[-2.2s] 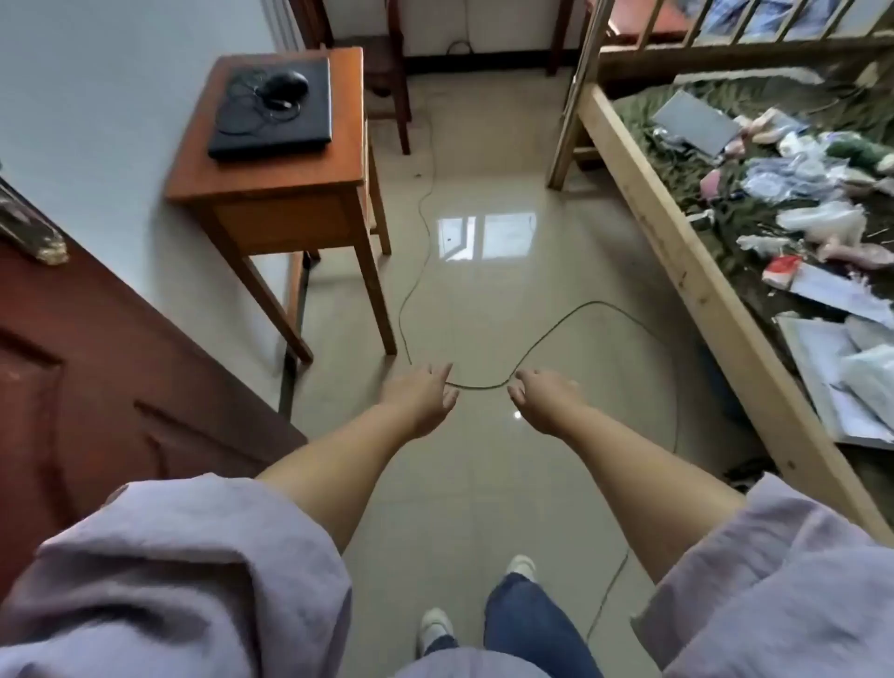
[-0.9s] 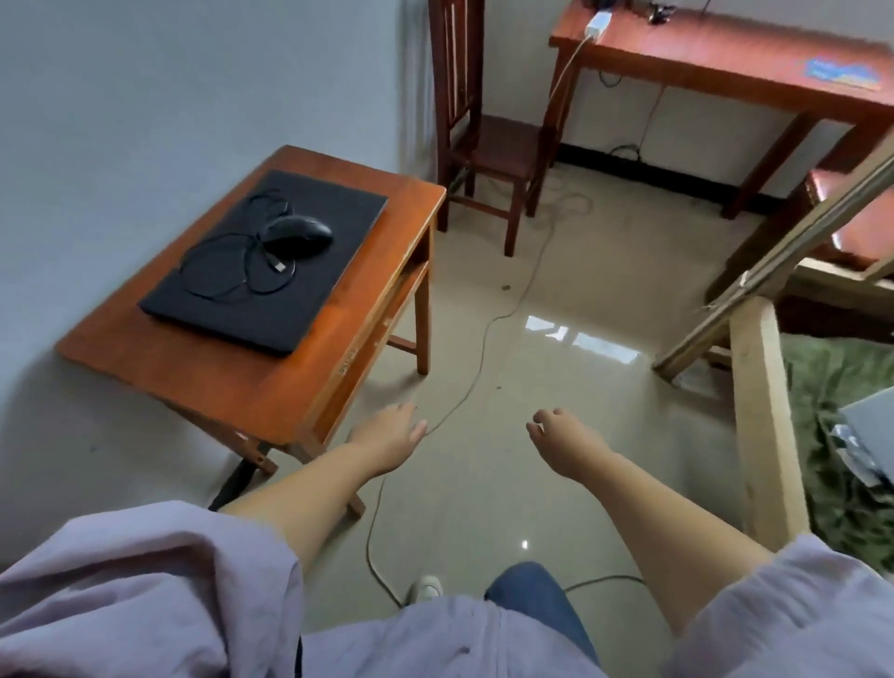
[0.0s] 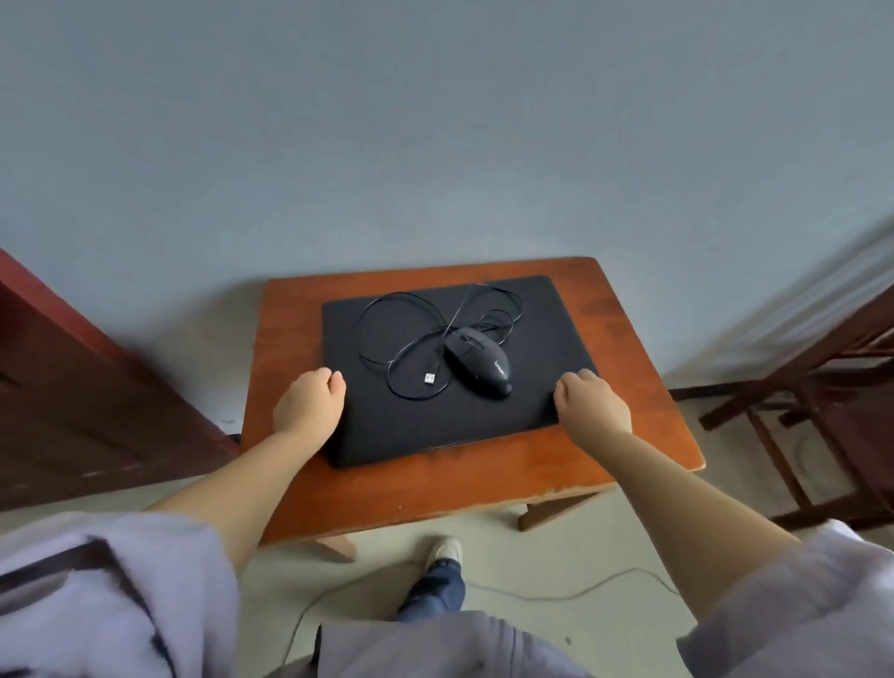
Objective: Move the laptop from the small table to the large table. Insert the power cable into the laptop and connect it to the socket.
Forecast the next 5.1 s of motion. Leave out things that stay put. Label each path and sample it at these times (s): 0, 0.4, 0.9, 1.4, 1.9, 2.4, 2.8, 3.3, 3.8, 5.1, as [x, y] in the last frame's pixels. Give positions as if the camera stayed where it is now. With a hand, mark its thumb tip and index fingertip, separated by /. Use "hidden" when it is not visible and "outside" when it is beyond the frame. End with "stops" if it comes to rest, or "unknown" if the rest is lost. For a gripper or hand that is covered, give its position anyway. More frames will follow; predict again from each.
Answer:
black Dell laptop: [450, 370] [459, 373] [474, 377] [729, 477] outside outside outside outside outside outside
black wired mouse: [479, 361] [479, 361] [499, 367] [776, 495] outside outside outside outside outside outside
left hand: [332, 370]/[329, 399] [340, 342]/[314, 346] [364, 311]/[343, 347] [655, 342]/[604, 344] outside outside outside outside outside outside
right hand: [565, 382]/[565, 401] [565, 327]/[574, 323] [591, 322]/[599, 352] outside outside outside outside outside outside outside

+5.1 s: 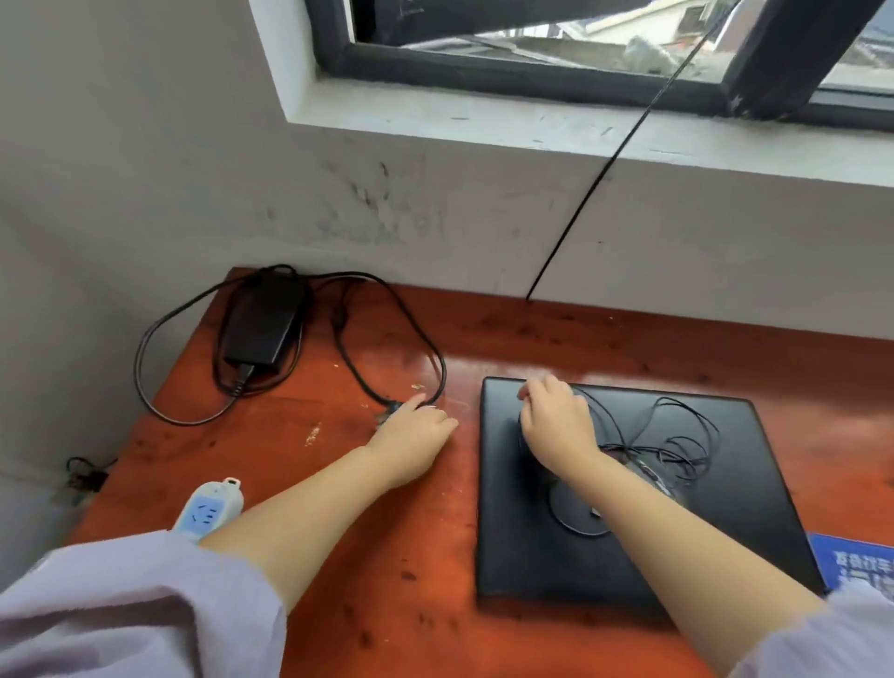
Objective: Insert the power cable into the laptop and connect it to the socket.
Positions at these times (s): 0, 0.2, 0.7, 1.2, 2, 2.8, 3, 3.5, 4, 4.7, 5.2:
black Dell laptop: [636, 496] [628, 491] [623, 484] [624, 483] [628, 490] [615, 481] stops
black charging cable with barrel connector: hidden hidden [466, 387] [476, 384] [484, 394] [463, 401] stops
black power plug with cord: [393, 411] [393, 411] [393, 411] [393, 411] [393, 411] [389, 413] [383, 413] [253, 451] [192, 497] [191, 499] [192, 504]
left hand: [429, 426]/[450, 414] [433, 396]/[452, 379] [440, 393]/[440, 395] [469, 378]/[471, 379] [478, 387]/[477, 390] [350, 468]/[351, 448] [338, 478]/[340, 458] [304, 517]/[305, 494] [224, 545]/[175, 534] stops
right hand: [529, 400]/[526, 393] [502, 387]/[503, 381] [492, 355]/[511, 384] [498, 345]/[523, 372] [494, 348]/[517, 373] [381, 389]/[400, 408] [376, 393]/[389, 411] [248, 437]/[243, 442] [189, 482]/[178, 490] [190, 486]/[178, 494] [179, 507]/[189, 496]

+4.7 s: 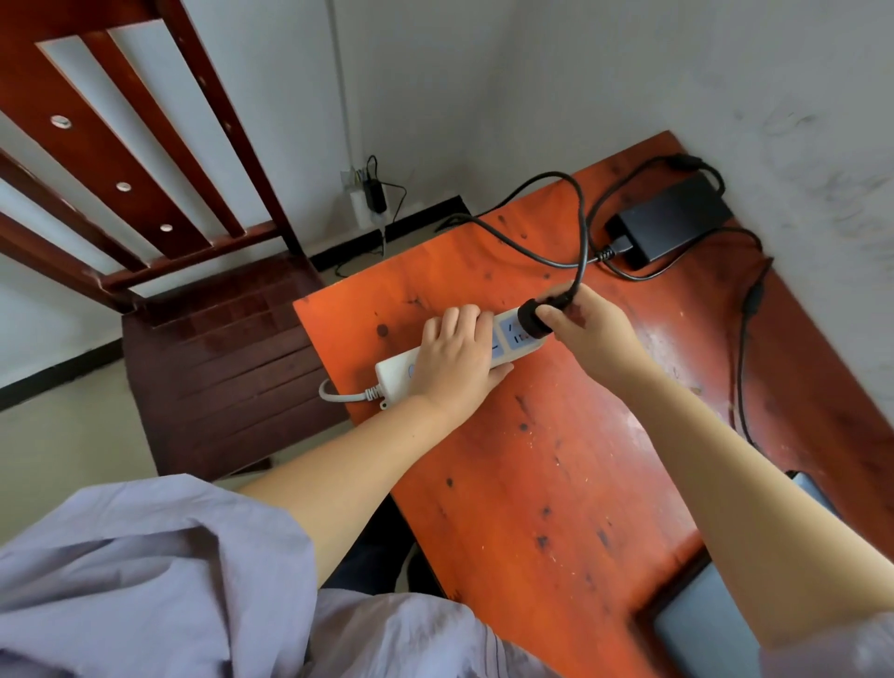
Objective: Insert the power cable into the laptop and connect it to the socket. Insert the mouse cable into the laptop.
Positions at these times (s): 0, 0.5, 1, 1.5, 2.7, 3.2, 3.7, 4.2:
black power plug with cord: [535, 317] [524, 318] [518, 327] [522, 328] hidden hidden hidden hidden
left hand: [506, 360]/[482, 318] [506, 358]/[482, 315] [506, 360]/[484, 318] [526, 400]/[537, 369] outside outside outside outside
right hand: [542, 307]/[539, 307] [519, 311]/[527, 309] [515, 329]/[532, 331] [646, 426]/[646, 398] outside outside outside outside

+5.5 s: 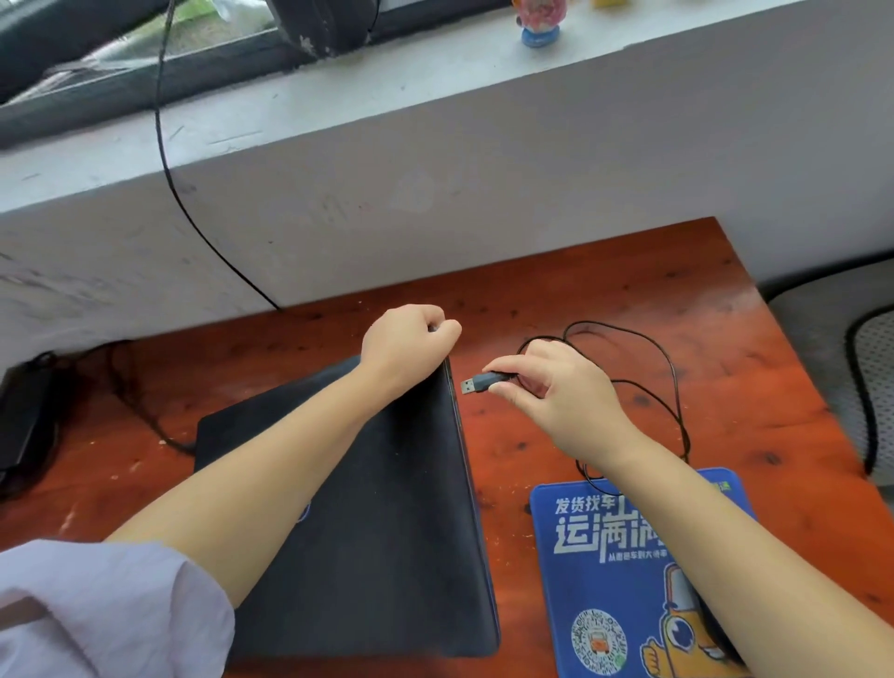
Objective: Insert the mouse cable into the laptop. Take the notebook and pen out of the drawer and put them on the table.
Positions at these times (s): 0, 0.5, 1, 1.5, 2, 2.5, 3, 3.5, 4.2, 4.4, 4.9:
black Dell laptop: [349, 510] [351, 513] [352, 514] [351, 515] [352, 514] [352, 515] [352, 510] [368, 503] [354, 527] stops
left hand: [443, 324]/[427, 343] [451, 328]/[437, 347] [456, 330]/[439, 352] [457, 329]/[440, 352] [458, 332]/[442, 353] [458, 331]/[439, 353] [461, 335]/[443, 354] [483, 366]/[473, 378] [443, 416]/[437, 395] [511, 503]/[512, 472] outside
right hand: [490, 382]/[482, 364] [486, 384]/[481, 366] [488, 384]/[483, 367] [484, 390]/[480, 375] [485, 391]/[481, 375] [483, 385]/[476, 369] [485, 393]/[480, 377] [504, 411]/[500, 399] [562, 453]/[564, 423] [623, 574]/[634, 539] outside

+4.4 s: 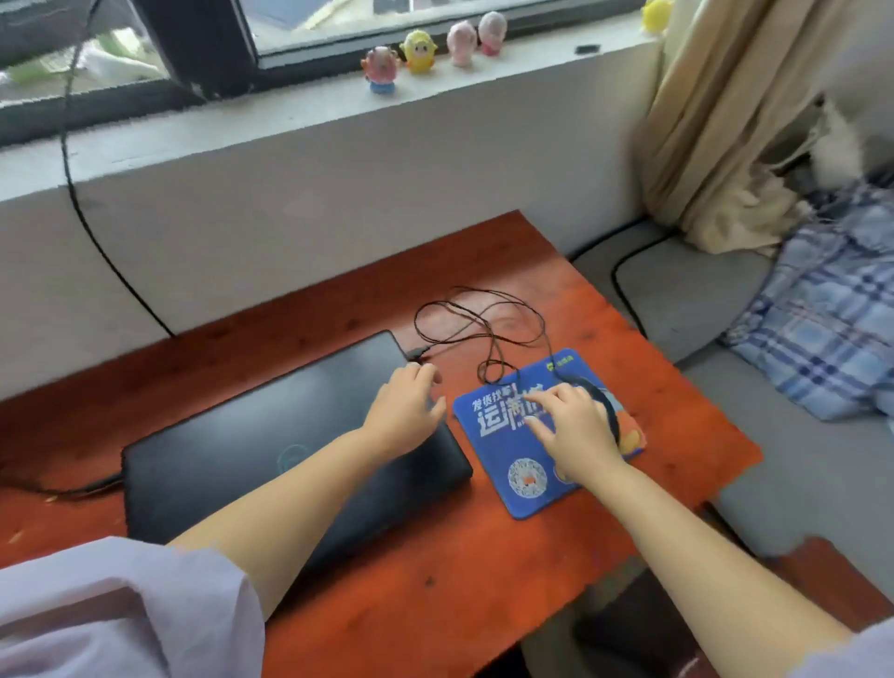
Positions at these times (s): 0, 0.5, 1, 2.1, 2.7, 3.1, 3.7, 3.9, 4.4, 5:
left hand: [442, 396]/[436, 381] outside outside outside outside outside outside outside outside outside
right hand: [527, 416]/[527, 396] outside outside outside outside outside outside outside outside outside

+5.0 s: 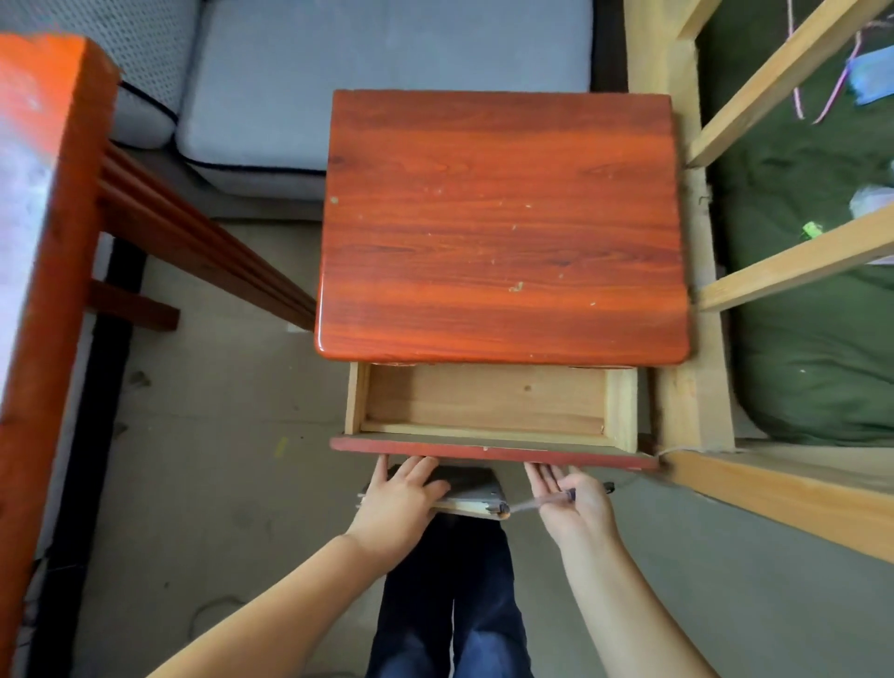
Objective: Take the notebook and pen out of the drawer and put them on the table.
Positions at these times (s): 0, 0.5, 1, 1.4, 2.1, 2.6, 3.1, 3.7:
wooden drawer with red front: [493, 415] [496, 368] hidden hidden hidden hidden hidden hidden
gray ring-bound notebook: [454, 496] [451, 404] [185, 662] hidden hidden hidden outside outside
pen with black grip: [559, 498] [547, 405] [226, 540] hidden hidden hidden outside outside
left hand: [421, 498]/[444, 475] [422, 408]/[441, 387] outside unknown
right hand: [550, 491]/[561, 460] [552, 394]/[553, 362] [177, 553]/[168, 576] unknown

